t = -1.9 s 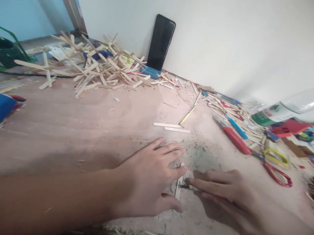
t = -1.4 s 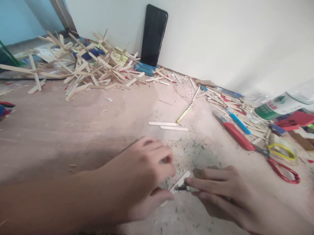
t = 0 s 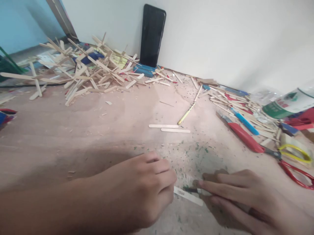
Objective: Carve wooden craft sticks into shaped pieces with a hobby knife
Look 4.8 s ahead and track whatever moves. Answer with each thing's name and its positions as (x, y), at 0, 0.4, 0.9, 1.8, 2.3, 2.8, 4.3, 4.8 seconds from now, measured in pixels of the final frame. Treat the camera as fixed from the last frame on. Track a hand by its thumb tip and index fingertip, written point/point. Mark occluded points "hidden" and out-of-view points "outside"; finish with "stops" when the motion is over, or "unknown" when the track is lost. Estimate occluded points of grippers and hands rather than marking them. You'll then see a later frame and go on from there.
hobby knife: (199, 191) (194, 194) (195, 195) (193, 199) (191, 196) (194, 201) (202, 191) (194, 190)
wooden craft stick: (184, 194) (183, 195) (183, 195) (181, 195) (180, 194) (174, 191) (177, 186) (178, 187)
left hand: (168, 193)/(159, 201) (169, 194)/(156, 211) (168, 197)/(154, 216) (166, 218)/(152, 218) (164, 206)/(153, 215) (162, 208)/(145, 219) (158, 176)/(160, 188) (161, 179)/(163, 193)
right hand: (211, 194)/(185, 186) (206, 194)/(191, 200) (199, 199)/(206, 224) (199, 205)/(201, 224) (198, 203)/(194, 213) (196, 204)/(203, 234) (214, 194)/(192, 192) (207, 193)/(188, 188)

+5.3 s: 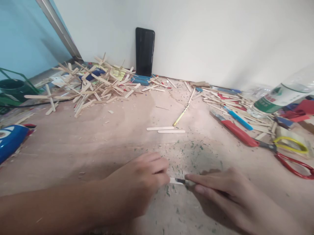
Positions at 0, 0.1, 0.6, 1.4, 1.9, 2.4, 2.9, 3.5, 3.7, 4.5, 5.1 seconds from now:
hobby knife: (188, 184) (188, 184) (187, 184) (188, 184) (188, 183) (191, 182) (194, 181) (190, 182) (188, 185) (185, 183) hidden
left hand: (151, 184)/(159, 193) (150, 186)/(158, 195) (145, 187)/(158, 195) (158, 196)/(158, 195) (155, 196)/(157, 194) (153, 201)/(147, 202) (155, 195)/(155, 193) (155, 195)/(154, 196) (155, 197)/(150, 196) (155, 199)/(148, 199) (159, 193)/(164, 186)

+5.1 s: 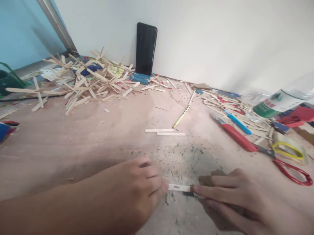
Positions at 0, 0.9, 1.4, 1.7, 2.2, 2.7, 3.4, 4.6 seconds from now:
left hand: (157, 200)/(162, 192) (166, 187)/(168, 186) (161, 185)/(161, 193) (162, 192)/(158, 198) (159, 199)/(148, 211) (158, 200)/(151, 206) (149, 206)/(143, 211) (150, 203)/(147, 209)

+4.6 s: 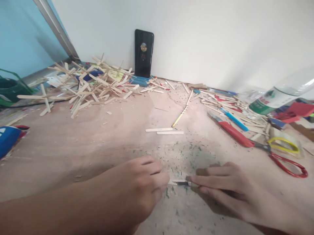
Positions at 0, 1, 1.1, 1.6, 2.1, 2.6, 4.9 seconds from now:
hobby knife: (192, 185) (187, 187) (183, 188) (194, 188) (192, 178) (200, 165) hidden
wooden craft stick: (174, 183) (171, 183) (169, 183) (176, 186) (172, 184) (172, 153) (166, 182)
left hand: (152, 197)/(149, 203) (153, 191)/(152, 198) (154, 192)/(152, 198) (155, 189)/(156, 199) (162, 178)/(160, 183) (162, 155)/(168, 155) (157, 179)/(162, 190)
right hand: (199, 185)/(182, 185) (190, 193)/(178, 187) (189, 193)/(176, 187) (196, 192)/(185, 187) (194, 185)/(182, 177) (204, 169)/(191, 165) unknown

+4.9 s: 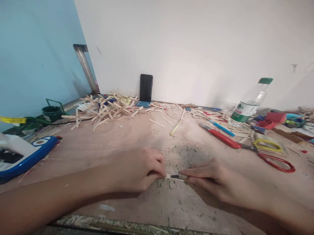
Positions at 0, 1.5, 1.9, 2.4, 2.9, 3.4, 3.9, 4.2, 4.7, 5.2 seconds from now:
hobby knife: hidden (182, 177) (184, 178) (181, 178) (188, 177) (190, 180) (188, 173) (189, 178) (190, 175) (186, 176)
wooden craft stick: (169, 177) (168, 177) (169, 177) (168, 177) (173, 178) (171, 177) (178, 181) (174, 177) (176, 177) (173, 177)
left hand: (161, 174)/(165, 185) (160, 176)/(161, 184) (161, 175)/(161, 184) (160, 175)/(160, 183) (159, 175)/(159, 184) (158, 174)/(158, 183) (169, 178)/(171, 185) (161, 172)/(171, 181) (159, 175)/(169, 185) (159, 174)/(168, 185)

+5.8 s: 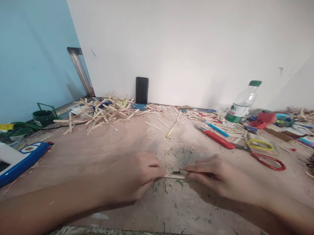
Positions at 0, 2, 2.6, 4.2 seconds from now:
hobby knife: (184, 173) hidden (183, 175) (227, 138)
wooden craft stick: (171, 176) (170, 177) (170, 177) (139, 135)
left hand: (156, 174)/(165, 182) (154, 172)/(154, 184) (155, 172)/(156, 183) (139, 131)/(135, 127)

